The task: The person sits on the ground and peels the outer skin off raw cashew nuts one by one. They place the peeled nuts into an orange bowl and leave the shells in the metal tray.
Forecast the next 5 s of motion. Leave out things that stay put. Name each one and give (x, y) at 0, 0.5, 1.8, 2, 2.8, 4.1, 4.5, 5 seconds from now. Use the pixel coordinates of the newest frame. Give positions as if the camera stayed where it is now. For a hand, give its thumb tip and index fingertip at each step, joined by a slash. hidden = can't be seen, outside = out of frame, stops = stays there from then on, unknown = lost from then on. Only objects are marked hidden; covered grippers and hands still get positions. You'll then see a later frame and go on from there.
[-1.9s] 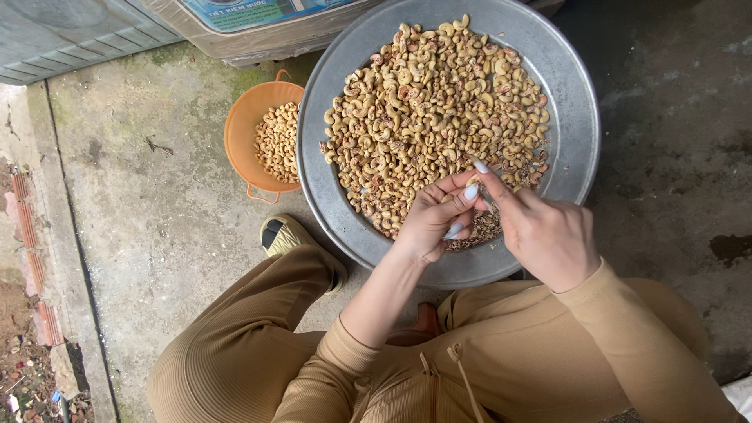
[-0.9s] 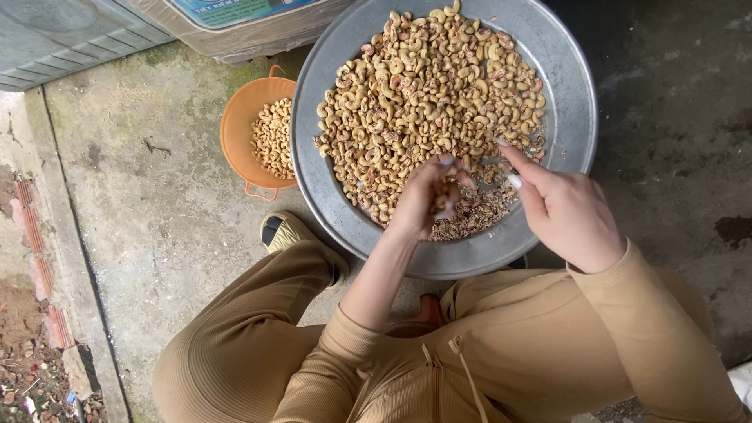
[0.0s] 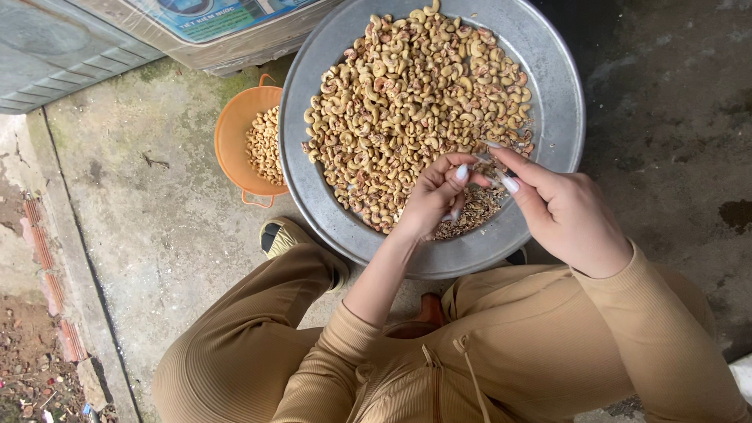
small metal peeling knife: (495, 168) (463, 187) (460, 189) (460, 187) (458, 179) (461, 185) (463, 184) (463, 179)
cashew nut: (470, 172) (452, 176) (452, 178) (451, 176) (447, 169) (452, 174) stops
left hand: (465, 172)/(476, 165) (443, 185)/(455, 173) (451, 181)/(454, 169) (450, 180)/(453, 167) (442, 172)/(452, 165) (452, 178)/(455, 172) (449, 178)/(460, 180) (450, 176)/(460, 173)
right hand: (516, 184)/(496, 148) (479, 198)/(452, 159) (486, 199)/(459, 162) (486, 199)/(460, 164) (483, 196)/(454, 163) (478, 202)/(451, 166) (486, 192)/(456, 161) (481, 194)/(450, 160)

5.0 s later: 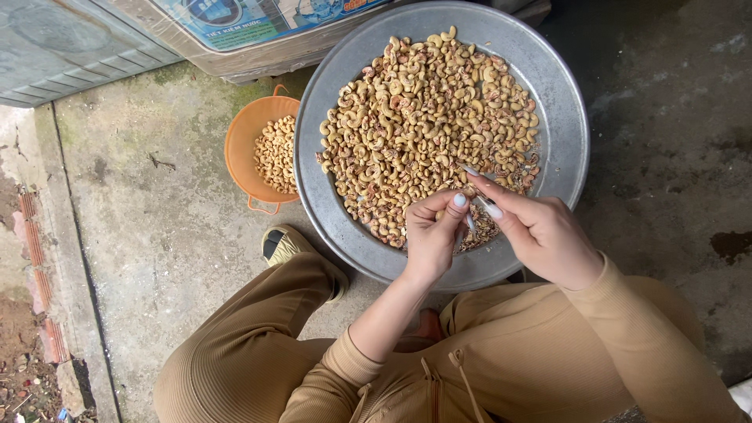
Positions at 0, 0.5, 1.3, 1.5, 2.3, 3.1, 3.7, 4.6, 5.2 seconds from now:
left hand: (463, 193)/(473, 191) (470, 197)/(475, 202) (469, 199)/(476, 208) (471, 198)/(479, 203) (462, 199)/(462, 197) (453, 193)/(471, 206) (454, 198)/(473, 208) (455, 197)/(470, 211) (453, 197)/(469, 216)

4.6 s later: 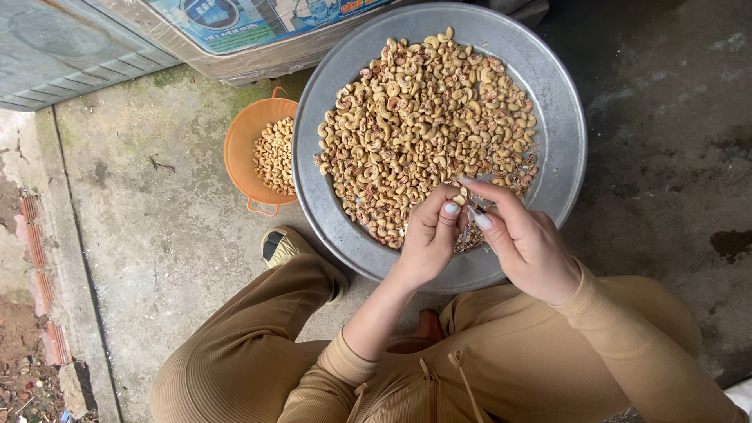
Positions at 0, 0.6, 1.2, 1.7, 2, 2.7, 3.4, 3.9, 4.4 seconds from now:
small metal peeling knife: (474, 204) (471, 204) (473, 203) (465, 211) (471, 203) (492, 189) (474, 190) (473, 196) (462, 202)
cashew nut: hidden hidden hidden hidden hidden hidden (427, 161) (442, 183) (449, 188)
left hand: (451, 198)/(466, 211) (449, 198)/(464, 217) (446, 198)/(465, 216) (441, 203)/(466, 210) (439, 195)/(465, 209) (307, 143)/(317, 134) (422, 173)/(430, 149) (437, 185)/(454, 177) (445, 191)/(457, 183)
right hand: (484, 216)/(462, 183) (483, 218)/(454, 190) (486, 218)/(457, 188) (481, 222)/(455, 183) (483, 216)/(459, 182) (501, 203)/(478, 165) (484, 208)/(465, 176) (490, 211)/(467, 176) (482, 216)/(457, 185)

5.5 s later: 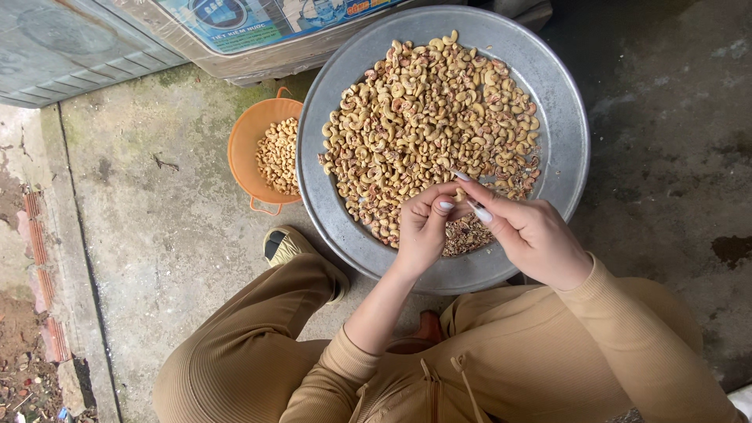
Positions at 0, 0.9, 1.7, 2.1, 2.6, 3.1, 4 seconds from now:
small metal peeling knife: (470, 199) (481, 197) (535, 189) (507, 199) (476, 202) (471, 201) (468, 200)
cashew nut: hidden hidden hidden (479, 190) (465, 196) (461, 193) (459, 194)
left hand: (448, 195)/(468, 183) (466, 201)/(479, 196) (486, 190)/(487, 190) (474, 198)/(488, 180) (463, 202)/(474, 181) (461, 197)/(466, 177) (458, 197)/(470, 182)
right hand: (492, 215)/(464, 185) (504, 208)/(472, 186) (543, 206)/(525, 172) (521, 216)/(499, 178) (493, 214)/(470, 179) (494, 212)/(468, 185) (483, 213)/(461, 177)

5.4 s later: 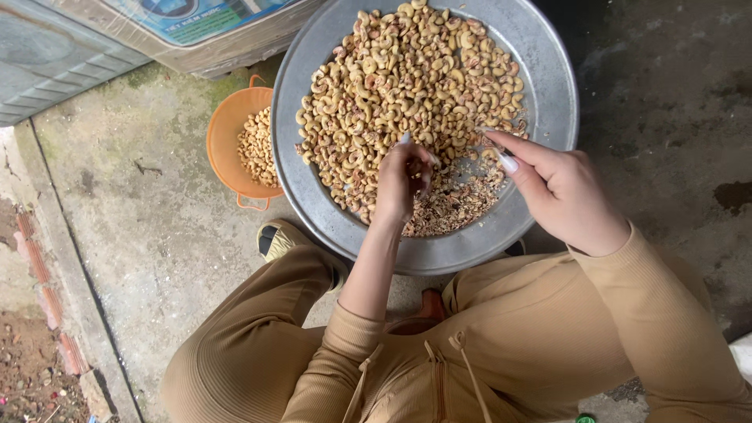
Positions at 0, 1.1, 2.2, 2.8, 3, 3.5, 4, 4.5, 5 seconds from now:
small metal peeling knife: (499, 149) (515, 160) (459, 178) (455, 178) (451, 182) (449, 182) (444, 188) (443, 188) (449, 176)
cashew nut: hidden (473, 166) (446, 167) (447, 171) (444, 175) (440, 177) (436, 178) (435, 180) (438, 174)
left hand: (408, 144)/(426, 161) (467, 171)/(475, 162) (441, 169)/(451, 151) (444, 171)/(454, 155) (442, 175)/(451, 160) (442, 179)/(445, 168) (436, 180)/(442, 170) (433, 182)/(441, 173) (441, 180)/(441, 173)
right hand: (509, 163)/(488, 133) (531, 178)/(505, 144) (479, 184)/(449, 157) (475, 187)/(449, 154) (471, 184)/(443, 154) (469, 193)/(439, 162) (464, 194)/(435, 165) (461, 195)/(432, 166) (468, 186)/(438, 161)

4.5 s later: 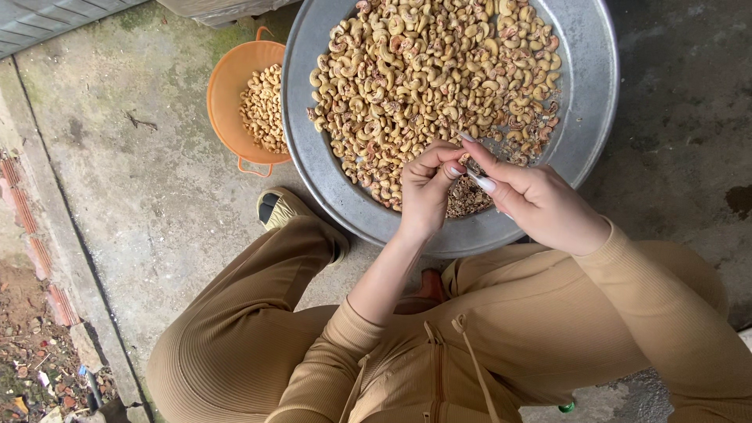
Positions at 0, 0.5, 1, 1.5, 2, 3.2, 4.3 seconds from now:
small metal peeling knife: (474, 170) (482, 157) (482, 161) (482, 165) (473, 170) (474, 167) (475, 160)
left hand: (462, 162)/(470, 153) (470, 160)/(470, 153) (471, 160)/(466, 150) (465, 156)/(470, 152) (461, 157)/(472, 166) (454, 157)/(468, 171) (462, 154)/(463, 153)

